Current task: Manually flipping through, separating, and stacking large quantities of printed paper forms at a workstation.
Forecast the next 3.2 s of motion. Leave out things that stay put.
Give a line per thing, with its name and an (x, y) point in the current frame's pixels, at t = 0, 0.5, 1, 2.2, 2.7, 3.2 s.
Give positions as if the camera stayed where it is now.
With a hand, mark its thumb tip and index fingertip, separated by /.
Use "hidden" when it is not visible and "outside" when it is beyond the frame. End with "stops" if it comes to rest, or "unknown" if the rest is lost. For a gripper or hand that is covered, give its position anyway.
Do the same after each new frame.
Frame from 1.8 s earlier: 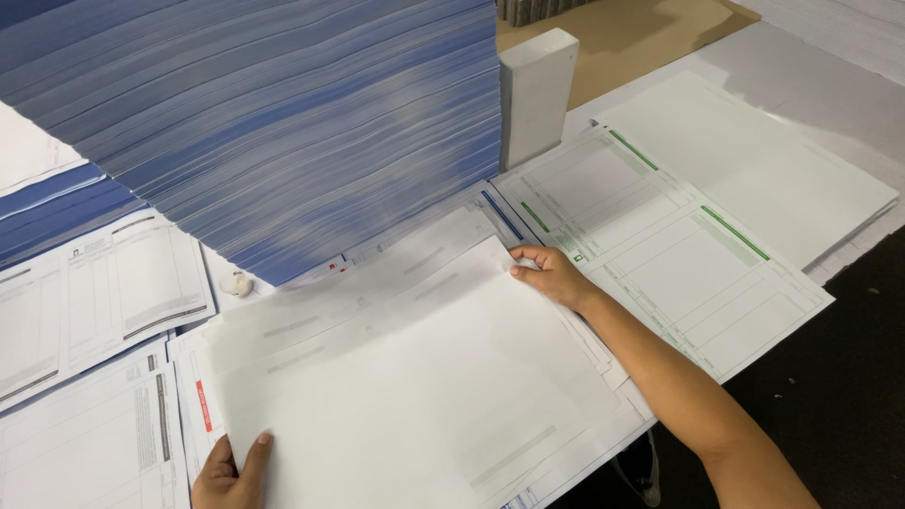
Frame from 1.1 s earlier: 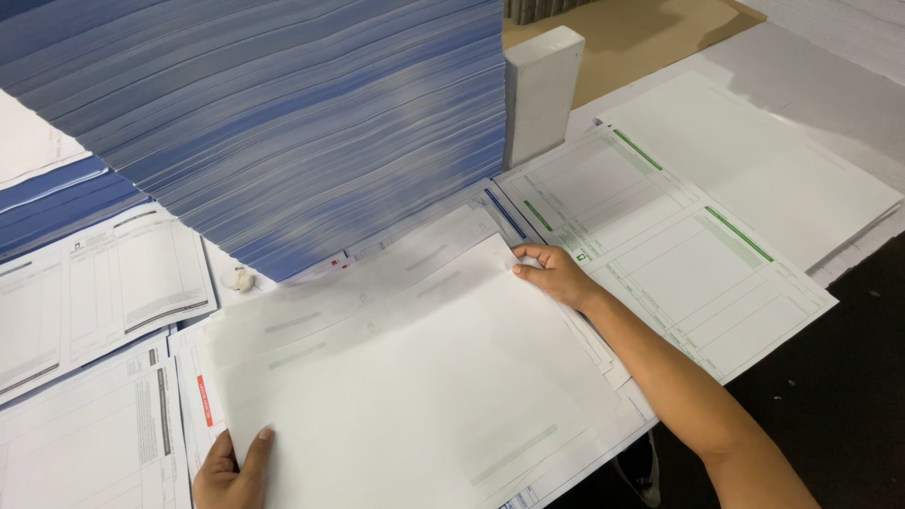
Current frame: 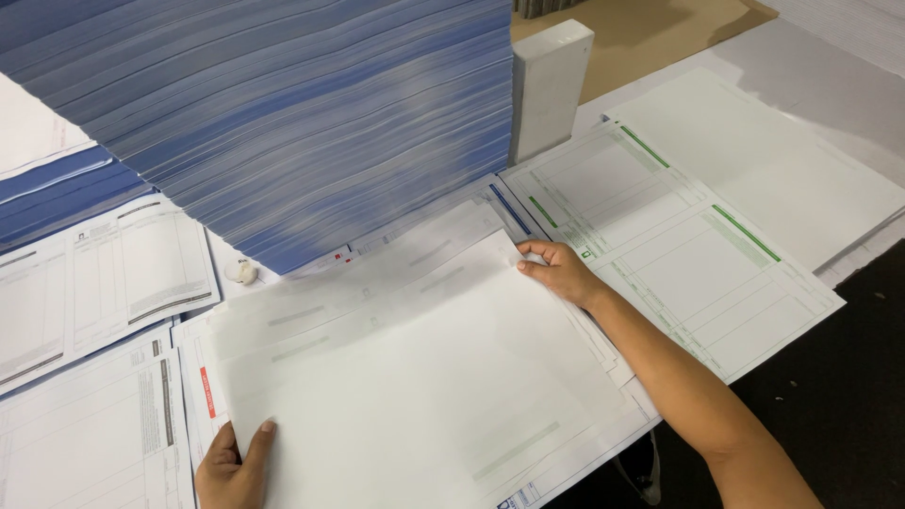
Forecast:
bundle of face-down white forms: (413, 376) (415, 374) (425, 366) (201, 395) (294, 409) (412, 365)
left hand: (268, 425)/(256, 418) (267, 424)/(257, 418) (254, 418)/(242, 410) outside/(57, 496) outside/(65, 499) (220, 424)/(181, 411)
right hand: (515, 264)/(506, 263) (516, 263)/(507, 261) (512, 257)/(512, 239) unknown

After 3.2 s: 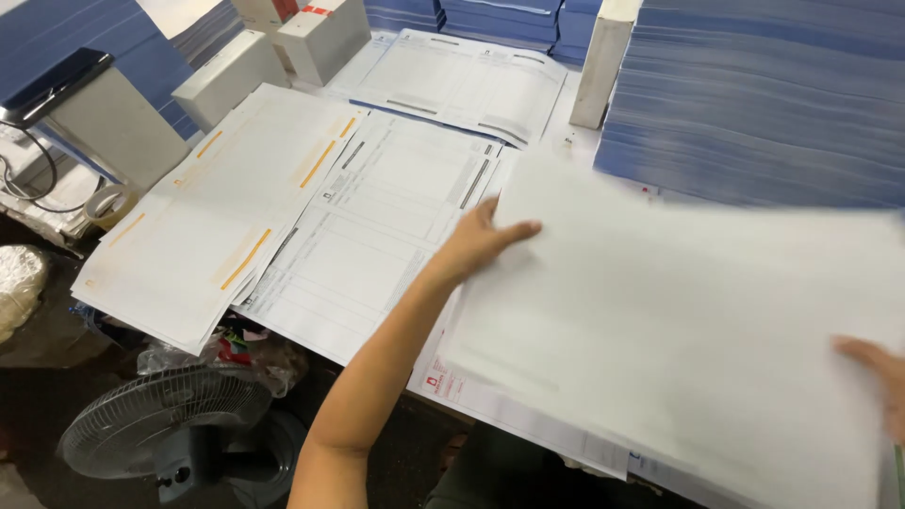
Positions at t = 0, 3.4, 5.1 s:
bundle of face-down white forms: (679, 332) (732, 277) outside
left hand: (534, 238)/(509, 210) (521, 193)/(516, 180) outside

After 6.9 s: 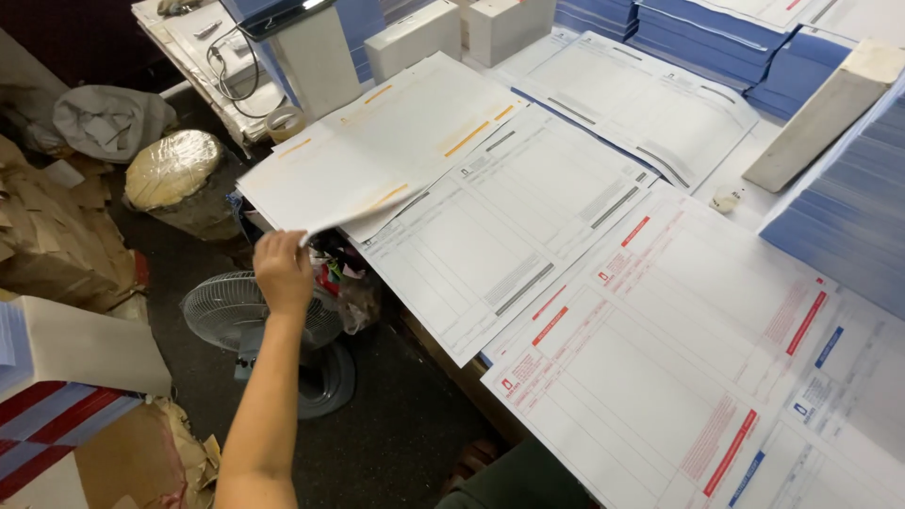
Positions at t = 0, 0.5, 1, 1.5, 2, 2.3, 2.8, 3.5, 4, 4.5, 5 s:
orange-printed form sheet: (382, 148) (394, 140) (417, 219) (546, 244) (585, 261) (590, 263) (607, 277) (560, 252) (510, 231) (504, 197) (542, 129)
orange-printed form sheet: hidden hidden hidden hidden (492, 210) (495, 208) (474, 203) (381, 152) (387, 131) (389, 117) (378, 171)
black-printed form sheet: (502, 226) (502, 226) (502, 226) (502, 226) (502, 226) (502, 226) (502, 226) (502, 226) (502, 226) (401, 249) (585, 223)
left hand: (308, 240)/(304, 236) (338, 210)/(340, 206) (443, 314)/(450, 308) (513, 365)/(520, 349) (457, 305)/(471, 291) (463, 314)/(481, 296) (412, 257)/(421, 255) (308, 217)/(307, 205) (312, 184)/(318, 170) (316, 155)/(310, 156) (390, 261)/(394, 259)

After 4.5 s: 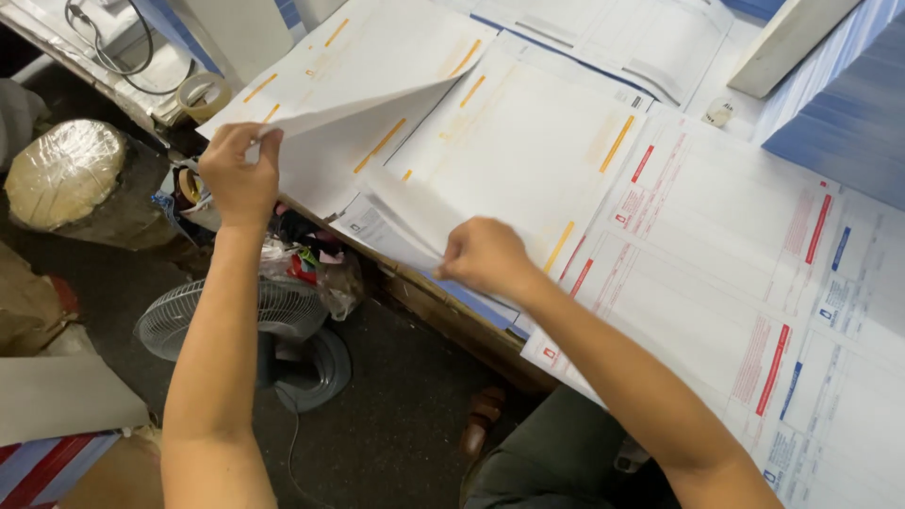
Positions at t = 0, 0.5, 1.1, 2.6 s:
orange-printed form sheet: (516, 158) (632, 82) (693, 281) (903, 293)
orange-printed form sheet: (361, 71) (359, 144) (459, 182) (545, 192)
black-printed form sheet: (389, 226) (611, 179) (609, 246) hidden
left hand: (276, 132)/(267, 134) (391, 251)/(397, 248) (421, 294)/(418, 293) (495, 271)/(502, 268)
right hand: (443, 271)/(455, 267) (651, 185)/(654, 136) (629, 423)/(628, 406) outside

